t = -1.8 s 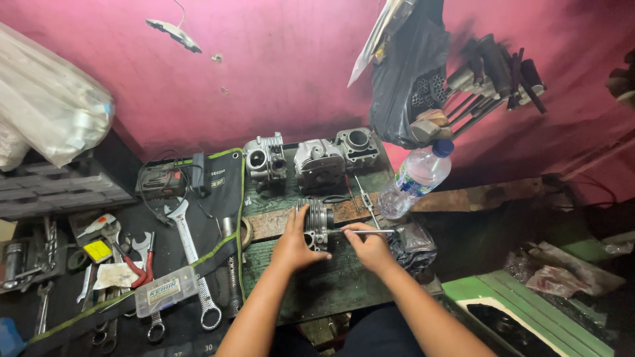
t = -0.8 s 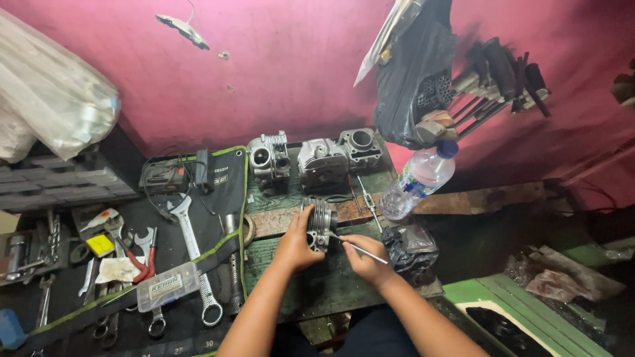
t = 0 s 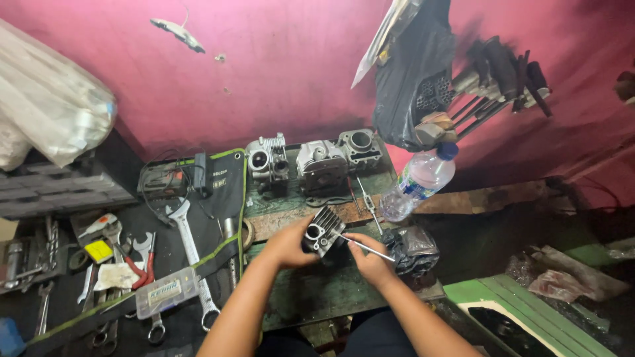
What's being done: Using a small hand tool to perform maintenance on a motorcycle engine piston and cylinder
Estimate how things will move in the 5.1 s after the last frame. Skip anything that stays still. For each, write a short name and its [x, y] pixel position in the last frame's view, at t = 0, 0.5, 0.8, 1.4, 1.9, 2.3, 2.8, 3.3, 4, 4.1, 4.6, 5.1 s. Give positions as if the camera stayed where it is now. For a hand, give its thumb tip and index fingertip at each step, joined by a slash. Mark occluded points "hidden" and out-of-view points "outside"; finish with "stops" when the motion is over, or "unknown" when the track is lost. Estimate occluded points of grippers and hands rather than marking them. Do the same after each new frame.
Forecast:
thin metal scraper tool: [367, 248] [370, 246] [366, 248] [353, 237] [353, 237] [357, 237] [357, 239] [358, 237] [359, 235] [358, 239] [352, 250] [363, 261]
left hand: [321, 257]/[318, 214] [316, 256]/[310, 218] [314, 256]/[307, 217] [321, 260]/[305, 221] [318, 261]/[303, 222] [320, 260]/[305, 220] [320, 263]/[305, 217] [317, 262]/[311, 216] [321, 266]/[313, 220] [321, 268]/[314, 221] [315, 271]/[312, 222] [323, 264]/[306, 226]
right hand: [350, 241]/[345, 235] [356, 239]/[350, 235] [350, 242]/[346, 238] [337, 238]/[334, 240] [336, 238]/[335, 240] [336, 238]/[335, 242] [337, 239]/[336, 241] [340, 237]/[337, 239] [343, 234]/[339, 237] [341, 238]/[337, 240] [332, 250]/[331, 250] [348, 256]/[344, 246]

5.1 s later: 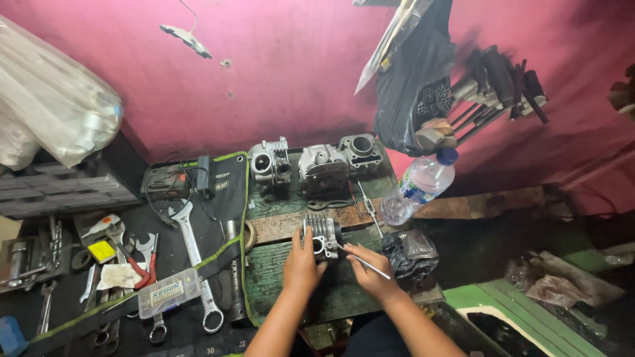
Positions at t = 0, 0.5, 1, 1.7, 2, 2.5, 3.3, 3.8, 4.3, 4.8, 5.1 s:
thin metal scraper tool: [365, 264] [357, 274] [353, 278] [351, 281] [354, 282] [353, 280] [351, 273] [352, 272] [346, 288] [353, 284] [358, 267]
left hand: [325, 266]/[309, 228] [326, 264]/[334, 220] [323, 262]/[320, 225] [322, 266]/[313, 220] stops
right hand: [350, 258]/[346, 248] [347, 269]/[341, 257] [342, 272]/[335, 257] [343, 276]/[333, 263] [346, 277]/[335, 266] [346, 274]/[337, 263] [343, 265]/[332, 257] [342, 264]/[328, 252] [340, 280]/[328, 270] [342, 275]/[331, 265] [348, 260]/[339, 251]

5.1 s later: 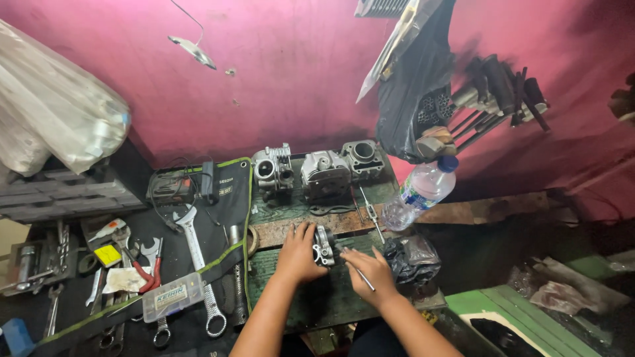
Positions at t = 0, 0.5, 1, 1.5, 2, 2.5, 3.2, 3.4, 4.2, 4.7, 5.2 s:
thin metal scraper tool: [359, 273] [344, 293] [353, 283] [353, 285] [348, 283] [351, 286] [354, 285] [351, 277] [356, 280] [347, 291] [350, 292]
right hand: [349, 265]/[340, 256] [338, 284]/[327, 274] [341, 273]/[335, 264] [339, 278]/[333, 270] [338, 275]/[330, 266] [341, 280]/[334, 271] [341, 276]/[333, 268] [338, 270]/[330, 261] [343, 272]/[336, 266] [338, 279]/[329, 273] [339, 284]/[331, 281]

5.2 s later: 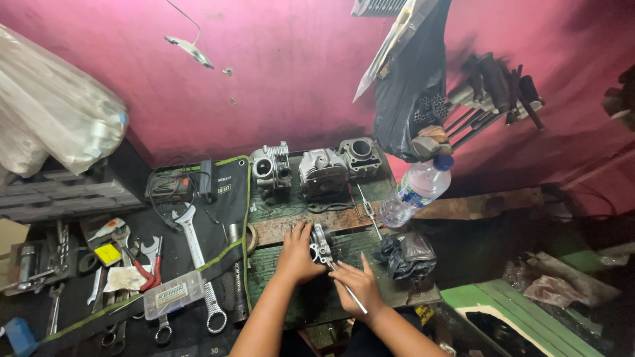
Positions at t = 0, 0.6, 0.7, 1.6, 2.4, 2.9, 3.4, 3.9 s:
thin metal scraper tool: [348, 289] [352, 288] [356, 281] [353, 280] [350, 252] [328, 236] [334, 250] [332, 234]
right hand: [337, 281]/[330, 277] [340, 280]/[332, 277] [344, 274]/[336, 270] [343, 274]/[336, 267] [335, 247]/[330, 239] [319, 231]/[316, 228] [325, 250]/[323, 249] [322, 236]/[318, 235]

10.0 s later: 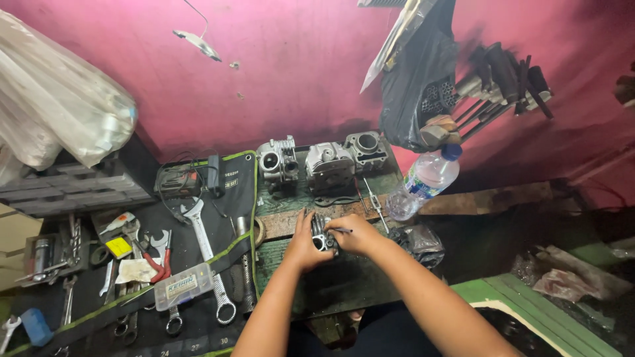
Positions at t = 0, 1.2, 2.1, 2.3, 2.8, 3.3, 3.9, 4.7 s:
thin metal scraper tool: [339, 230] [341, 233] [340, 234] [339, 240] [359, 230] [363, 239] [358, 244] [356, 234]
left hand: [337, 254]/[314, 212] [335, 254]/[315, 212] [335, 255]/[314, 213] [332, 255]/[313, 212] [335, 256]/[312, 212] [341, 246]/[300, 222] [330, 268]/[304, 223] [321, 253]/[293, 232]
right hand: [330, 231]/[323, 232] [331, 234]/[324, 236] [332, 233]/[326, 235] [330, 243]/[326, 246] [342, 235]/[334, 233] [348, 234]/[339, 226] [342, 240]/[334, 231] [339, 236]/[337, 221]

